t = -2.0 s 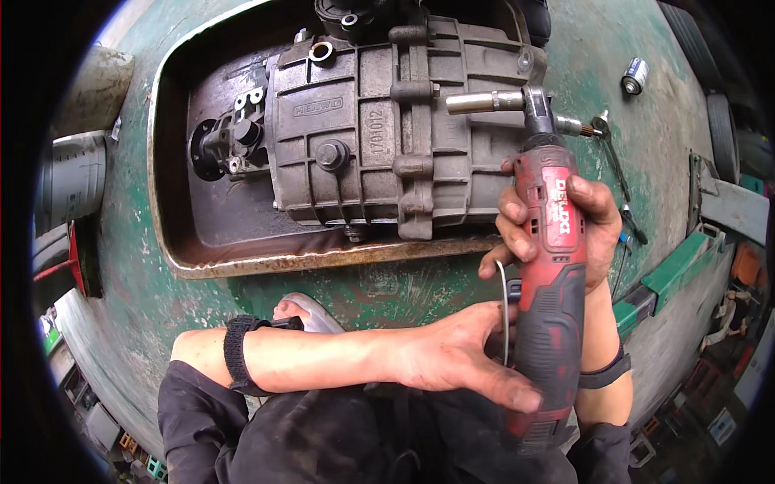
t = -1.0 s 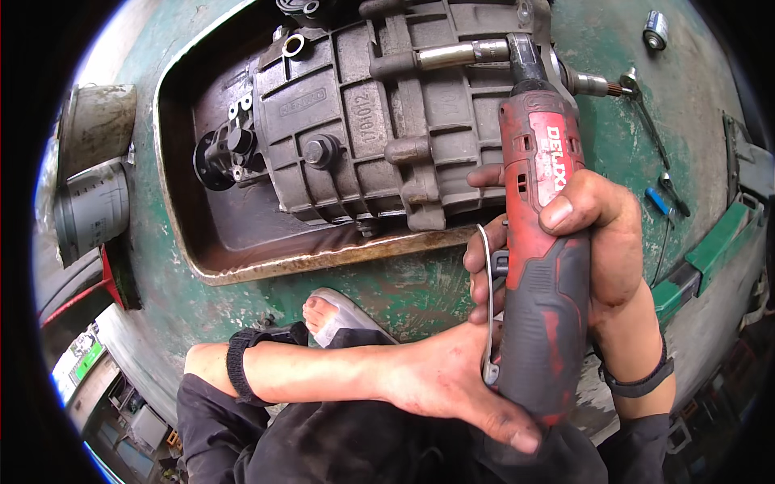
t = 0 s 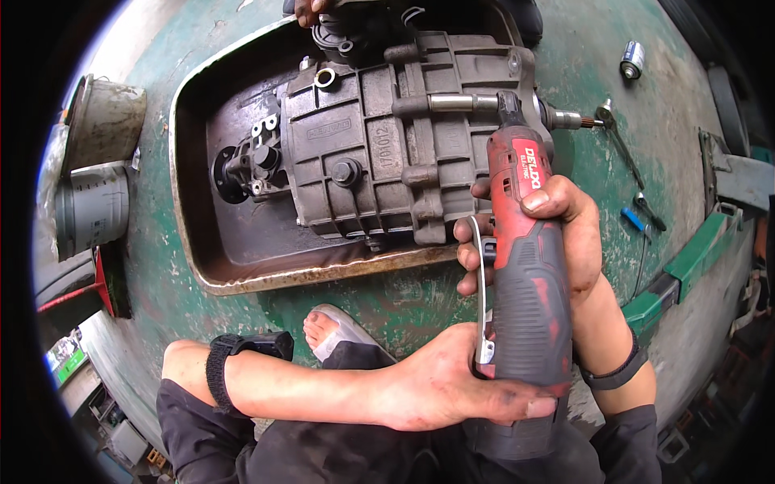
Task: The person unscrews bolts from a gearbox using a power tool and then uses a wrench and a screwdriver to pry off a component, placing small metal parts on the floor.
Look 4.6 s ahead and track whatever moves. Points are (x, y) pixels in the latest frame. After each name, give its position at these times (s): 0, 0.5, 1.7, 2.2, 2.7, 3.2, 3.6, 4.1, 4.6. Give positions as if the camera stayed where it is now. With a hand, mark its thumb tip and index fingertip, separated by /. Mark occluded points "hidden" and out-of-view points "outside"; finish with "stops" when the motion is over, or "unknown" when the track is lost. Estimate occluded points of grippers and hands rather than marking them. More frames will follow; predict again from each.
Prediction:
red and black cordless ratchet: (527, 236) (533, 231) (536, 226) (538, 224) (541, 223) (543, 225) (587, 228) (615, 270) (651, 276)
steel hex bolt: hidden hidden (436, 101) (441, 99) (444, 99) (448, 100) (448, 102) (481, 92) (243, 320)
left hand: (542, 406)/(553, 366) (547, 401)/(556, 366) (560, 394)/(559, 374) (565, 393)/(560, 372) (565, 393)/(562, 372) (565, 389)/(560, 370) (469, 256)/(469, 199) (480, 94)/(470, 77) (246, 332)/(241, 318)
right hand: (541, 193)/(481, 194) (545, 197)/(497, 199) (553, 208)/(499, 201) (555, 209)/(504, 209) (558, 211)/(499, 207) (568, 218)/(501, 203) (619, 224)/(552, 191) (630, 279)/(584, 227) (666, 278)/(636, 219)

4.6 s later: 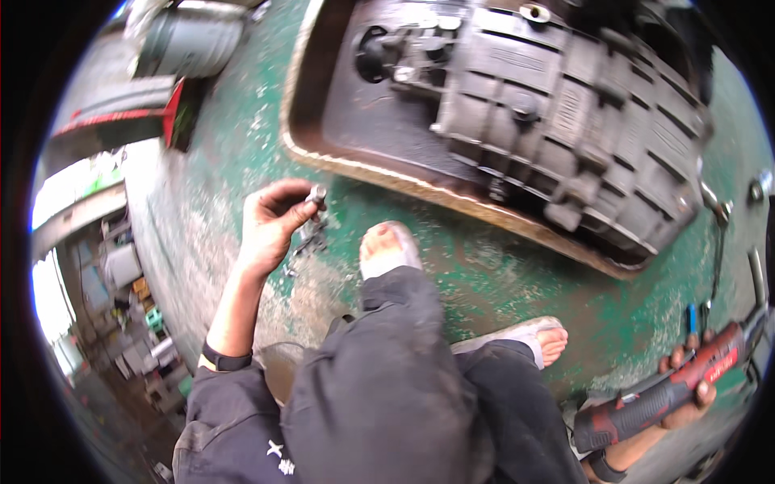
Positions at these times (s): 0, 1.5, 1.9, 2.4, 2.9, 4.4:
red and black cordless ratchet: (690, 379) (681, 383) (673, 371) (673, 362) hidden hidden
steel hex bolt: (316, 196) (286, 230) (276, 251) hidden hidden hidden
left hand: (311, 210)/(312, 193) (295, 225)/(292, 223) (284, 250)/(280, 247) (311, 290)/(300, 282) (313, 292)/(304, 286) (351, 418)/(352, 422)
right hand: (701, 389)/(707, 322) (691, 364)/(692, 366) (681, 357)/(679, 373) (688, 350)/(685, 361) (683, 332)/(681, 332) (604, 331)/(606, 335)

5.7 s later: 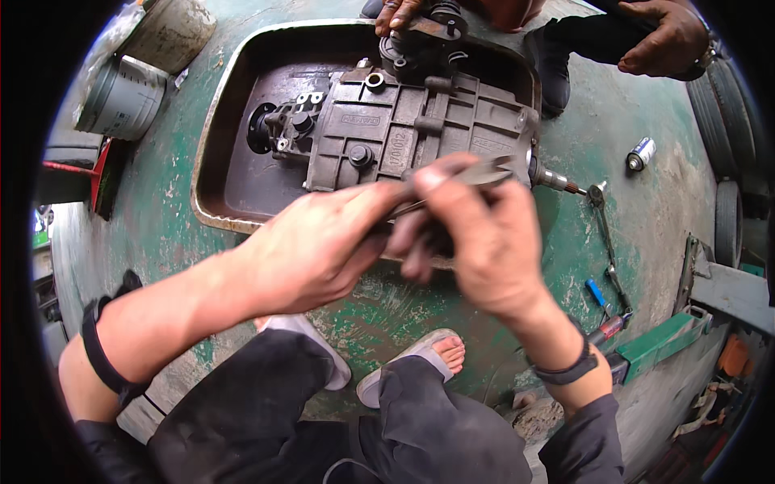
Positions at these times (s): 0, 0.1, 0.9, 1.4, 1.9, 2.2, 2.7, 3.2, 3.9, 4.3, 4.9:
steel combination wrench: (442, 191) (525, 153) (484, 60) (490, 50) (481, 50) (484, 62) (474, 142) (491, 65) (492, 108) (499, 134) (468, 59)
left hand: (369, 248)/(393, 198) (419, 189)/(424, 140) (429, 94)/(442, 76) (430, 100)/(436, 77) (449, 102)/(442, 78) (454, 93)/(445, 72) (457, 66)/(442, 69) (457, 66)/(450, 68) (459, 67)/(452, 65) (463, 71)/(448, 64) (461, 68)/(452, 70)
right hand: (431, 166)/(410, 197) (569, 102)/(530, 129) (504, 33)/(489, 50) (516, 28)/(501, 49) (494, 25)/(487, 39) (472, 38)/(481, 46) (482, 153)/(477, 140) (501, 22)/(498, 49) (476, 104)/(472, 104) (507, 146)/(497, 136) (514, 33)/(498, 39)

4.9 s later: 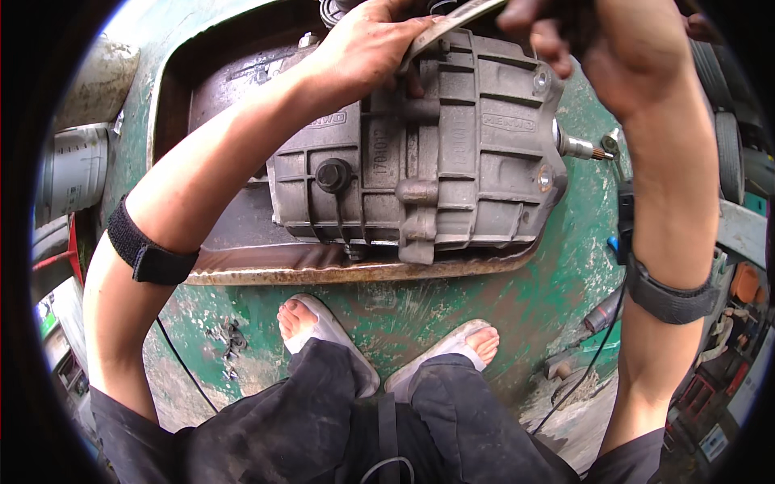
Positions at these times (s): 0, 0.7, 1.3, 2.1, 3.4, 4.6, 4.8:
steel combination wrench: (478, 8) (510, 3) outside (464, 104) (487, 2) outside (365, 36)
left hand: (443, 20)/(429, 24) (447, 19)/(432, 26) (437, 22)/(428, 31) (442, 17)/(421, 31) (428, 15)/(416, 25) (437, 18)/(424, 22) (446, 25)/(446, 27)
right hand: outside outside outside (451, 183)/(483, 196) outside outside (351, 39)/(379, 44)

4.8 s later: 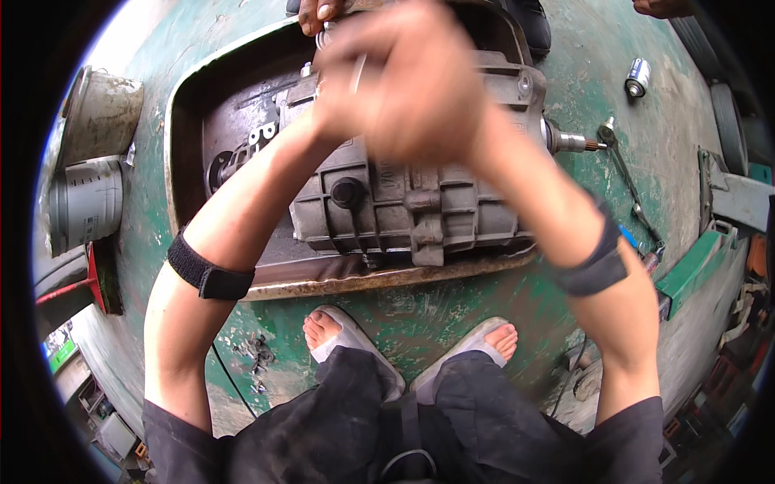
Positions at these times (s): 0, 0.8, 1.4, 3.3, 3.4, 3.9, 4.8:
steel combination wrench: (358, 73) (491, 11) (460, 15) hidden hidden hidden hidden
left hand: (431, 45)/(432, 45) (426, 41)/(424, 53) (425, 50)/(414, 59) (390, 81)/(393, 61) (396, 80)/(395, 57) (363, 74)/(360, 59) (369, 79)/(374, 58)
right hand: (347, 77)/(371, 78) outside outside (476, 103)/(492, 136) (517, 17)/(522, 38) outside (326, 48)/(342, 58)

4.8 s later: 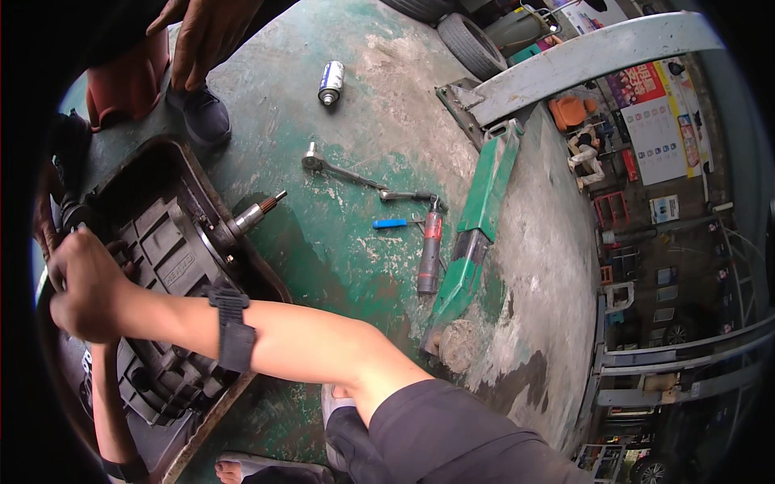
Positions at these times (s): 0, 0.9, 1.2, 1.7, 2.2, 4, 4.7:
steel combination wrench: hidden hidden hidden hidden hidden (147, 233) (109, 211)
left hand: (114, 273)/(110, 251) (118, 265)/(113, 242) (115, 269)/(113, 257) (115, 275)/(112, 248) (116, 278)/(112, 260) (135, 259)/(133, 237) (134, 259)/(127, 232)
right hand: (72, 298)/(80, 299) (79, 143)/(83, 155) (53, 207)/(55, 217) (139, 340)/(153, 330) (109, 280)/(127, 275) (158, 188)/(191, 200) (81, 126)/(88, 134)

